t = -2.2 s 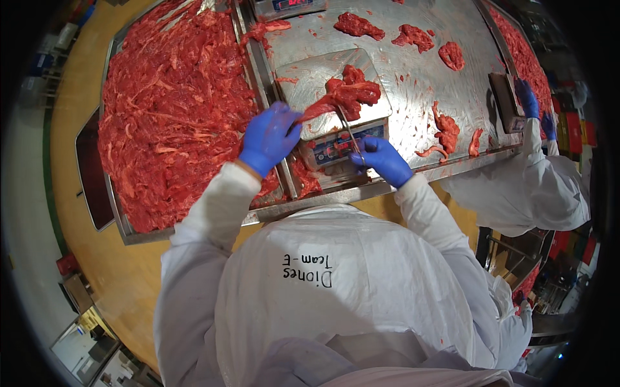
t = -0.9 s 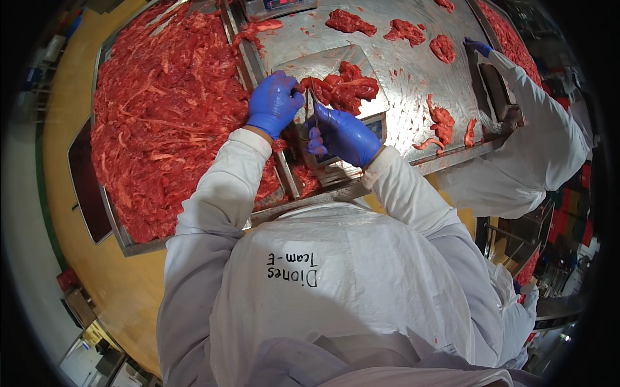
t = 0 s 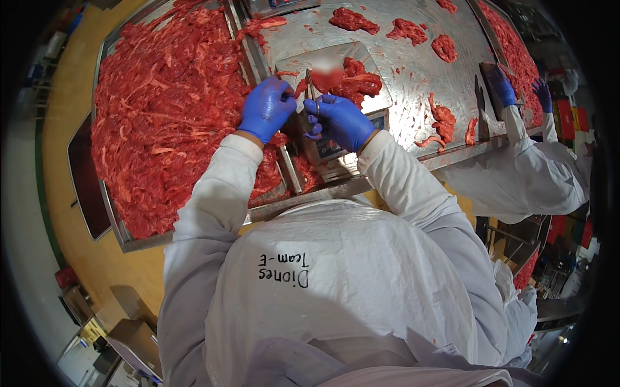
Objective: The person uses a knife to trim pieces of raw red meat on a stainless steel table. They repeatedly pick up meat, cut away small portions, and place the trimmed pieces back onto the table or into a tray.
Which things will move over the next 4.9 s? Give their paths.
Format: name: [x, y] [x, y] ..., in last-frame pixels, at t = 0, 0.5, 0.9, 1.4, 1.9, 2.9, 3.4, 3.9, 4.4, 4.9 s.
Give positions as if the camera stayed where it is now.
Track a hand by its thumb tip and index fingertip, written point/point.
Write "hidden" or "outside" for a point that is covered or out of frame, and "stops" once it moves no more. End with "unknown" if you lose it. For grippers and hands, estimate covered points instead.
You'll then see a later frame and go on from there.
metal scissors: [314, 98] [366, 119] [326, 78] [376, 78] [408, 80] [419, 106] [351, 129] [318, 113] [436, 95] [409, 59]
raw meat portion: [346, 83] [346, 83] [338, 81] [419, 52] hidden hidden hidden hidden hidden hidden
raw meat portion: hidden hidden hidden hidden [272, 149] [372, 80] stops
left hand: [288, 99]/[284, 93] [226, 147]/[215, 137] [341, 108]/[331, 63] [358, 105]/[355, 70] [258, 166]/[256, 154] [265, 133]/[266, 128] [297, 104]/[293, 90] [300, 124]/[301, 121] [212, 143]/[193, 127] [280, 101]/[264, 67]
right hand: [306, 98]/[310, 108] [365, 121]/[359, 119] [326, 92]/[340, 62] [442, 60]/[418, 52] [402, 83]/[397, 86] [411, 106]/[406, 110] [351, 129]/[354, 126] [325, 115]/[323, 125] [419, 92]/[417, 91] [391, 66]/[394, 56]

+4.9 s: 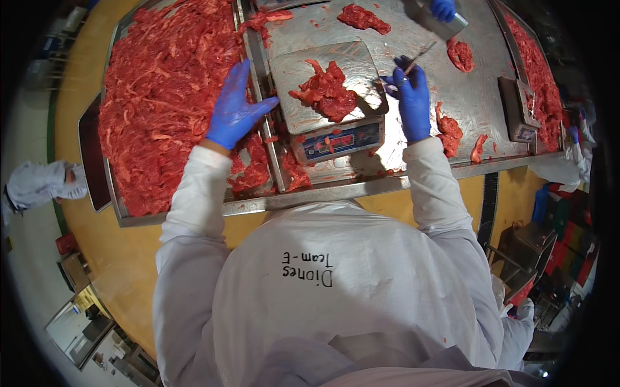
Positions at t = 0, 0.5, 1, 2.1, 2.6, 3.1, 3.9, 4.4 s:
metal scissors: [412, 64] [438, 76] [426, 101] [431, 109] [392, 121] [293, 121] [396, 88] hidden
raw meat portion: hidden hidden hidden hidden hidden hidden [260, 121] [322, 96]
left hand: [271, 99]/[257, 63] [275, 137]/[277, 134] [277, 139]/[272, 128] [282, 111]/[286, 102] [262, 105]/[246, 72] [259, 100]/[257, 73] [256, 128]/[263, 119] [282, 87]/[283, 66]
right hand: [389, 70]/[396, 59] [416, 83]/[423, 72] [411, 109]/[416, 100] [416, 113]/[418, 107] [391, 128]/[392, 119] [302, 149]/[299, 103] [390, 107]/[398, 94] [379, 0]/outside

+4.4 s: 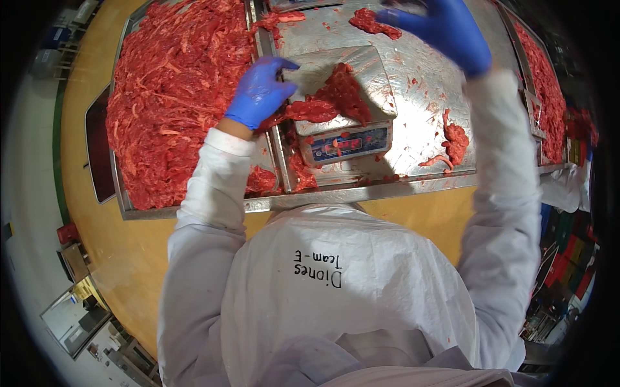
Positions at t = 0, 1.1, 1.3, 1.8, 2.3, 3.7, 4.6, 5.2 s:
metal scissors: hidden [346, 147] [331, 125] [324, 125] [318, 172] [329, 121] hidden hidden
raw meat portion: [334, 99] [338, 99] [337, 96] [333, 96] [336, 91] [336, 91] [336, 91] [458, 89]
left hand: [296, 87]/[297, 66] [307, 130]/[306, 125] [309, 132]/[309, 128] [304, 137]/[304, 132] [243, 146]/[241, 137] [304, 134]/[307, 126] [329, 126]/[305, 77] [306, 90]/[303, 60]
right hand: [395, 6]/outside [348, 159]/[350, 163] [334, 140]/[334, 145] [318, 129]/[322, 136] [333, 193]/[335, 187] [334, 143]/[343, 149] [334, 76]/[342, 54] [481, 105]/[463, 93]

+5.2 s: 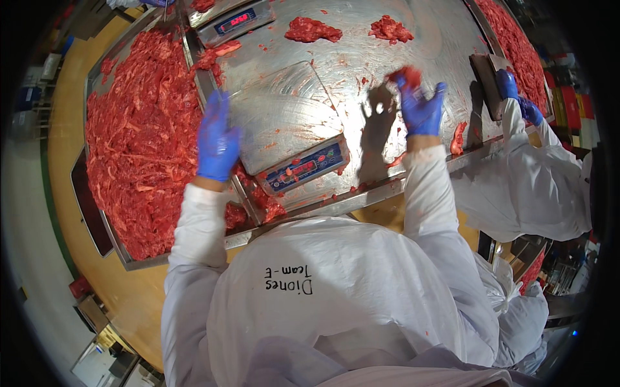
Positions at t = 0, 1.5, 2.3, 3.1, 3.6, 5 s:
metal scissors: hidden [382, 144] [290, 164] [263, 146] [249, 132] [303, 173]
raw meat portion: [406, 77] [420, 23] [420, 23] hidden hidden hidden
raw meat portion: hidden [280, 124] [283, 128] [266, 123] [267, 109] [281, 116]
left hand: [249, 127]/[238, 98] [209, 135]/[201, 122] [262, 165]/[257, 158] [261, 181]/[256, 175] [248, 186]/[243, 176] [226, 169]/[220, 149]
right hand: [438, 85]/[416, 78] [363, 164]/[369, 153] [296, 174]/[299, 182] [259, 158]/[268, 161] [241, 140]/[251, 144] [310, 185]/[313, 170]

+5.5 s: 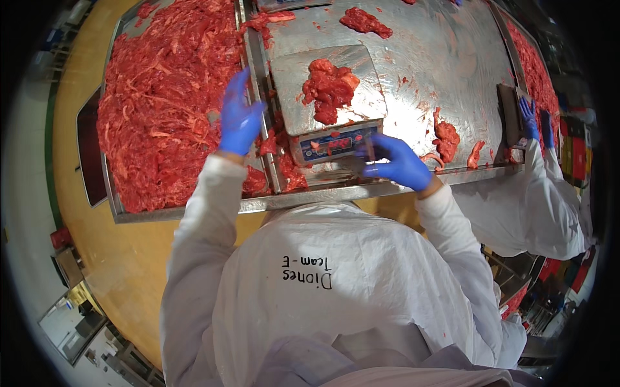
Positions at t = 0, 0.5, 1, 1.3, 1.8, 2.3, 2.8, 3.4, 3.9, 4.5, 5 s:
metal scissors: [370, 150] [320, 81] [400, 104] [401, 102] [399, 103] [428, 104] [325, 136] [322, 101] [404, 110] [386, 76] [389, 93]
raw meat portion: [329, 89] [354, 66] [428, 28] stops
raw meat portion: hidden hidden hidden hidden [334, 81] [323, 88] [327, 90] [332, 87] [335, 91] stops
left hand: [260, 102]/[251, 74] [259, 102]/[260, 79] [174, 175]/[162, 178] [241, 169]/[234, 160] [323, 105]/[334, 84] [239, 110]/[228, 91] [290, 101]/[287, 90] [277, 126]/[275, 121] [213, 88]/[208, 63] [287, 97]/[285, 65] [260, 135]/[258, 121]
right hand: [364, 162]/[361, 145] [323, 104]/[330, 70] [391, 123]/[408, 100] [394, 122]/[409, 99] [392, 125]/[410, 102] [403, 115]/[417, 104] [327, 131]/[329, 129] [319, 113]/[320, 121] [396, 117]/[387, 114] [362, 86]/[375, 61] [388, 101]/[396, 96]

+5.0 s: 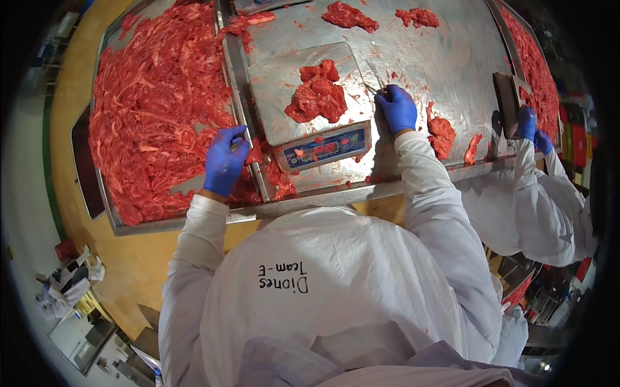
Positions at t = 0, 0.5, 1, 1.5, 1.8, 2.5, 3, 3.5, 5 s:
metal scissors: [379, 90] [383, 82] [392, 121] [377, 123] [255, 161] [379, 94] [388, 94] [388, 100] [285, 159]
raw meat portion: hidden hidden hidden hidden hidden hidden hidden [227, 97] [317, 98]
left hand: [245, 144]/[243, 130] [243, 146]/[239, 132] [241, 156]/[237, 143] [239, 152]/[234, 139] [240, 152]/[234, 138] [164, 141]/[156, 132] [232, 165]/[231, 153] [222, 107]/[237, 82] [243, 166]/[244, 157]
right hand: [378, 98]/[386, 92] [388, 84]/[384, 78] [393, 143]/[404, 136] [387, 152]/[396, 136] [273, 181]/[262, 131] [375, 116]/[387, 91] [388, 119]/[390, 88] [383, 124]/[392, 97] [288, 174]/[295, 176]

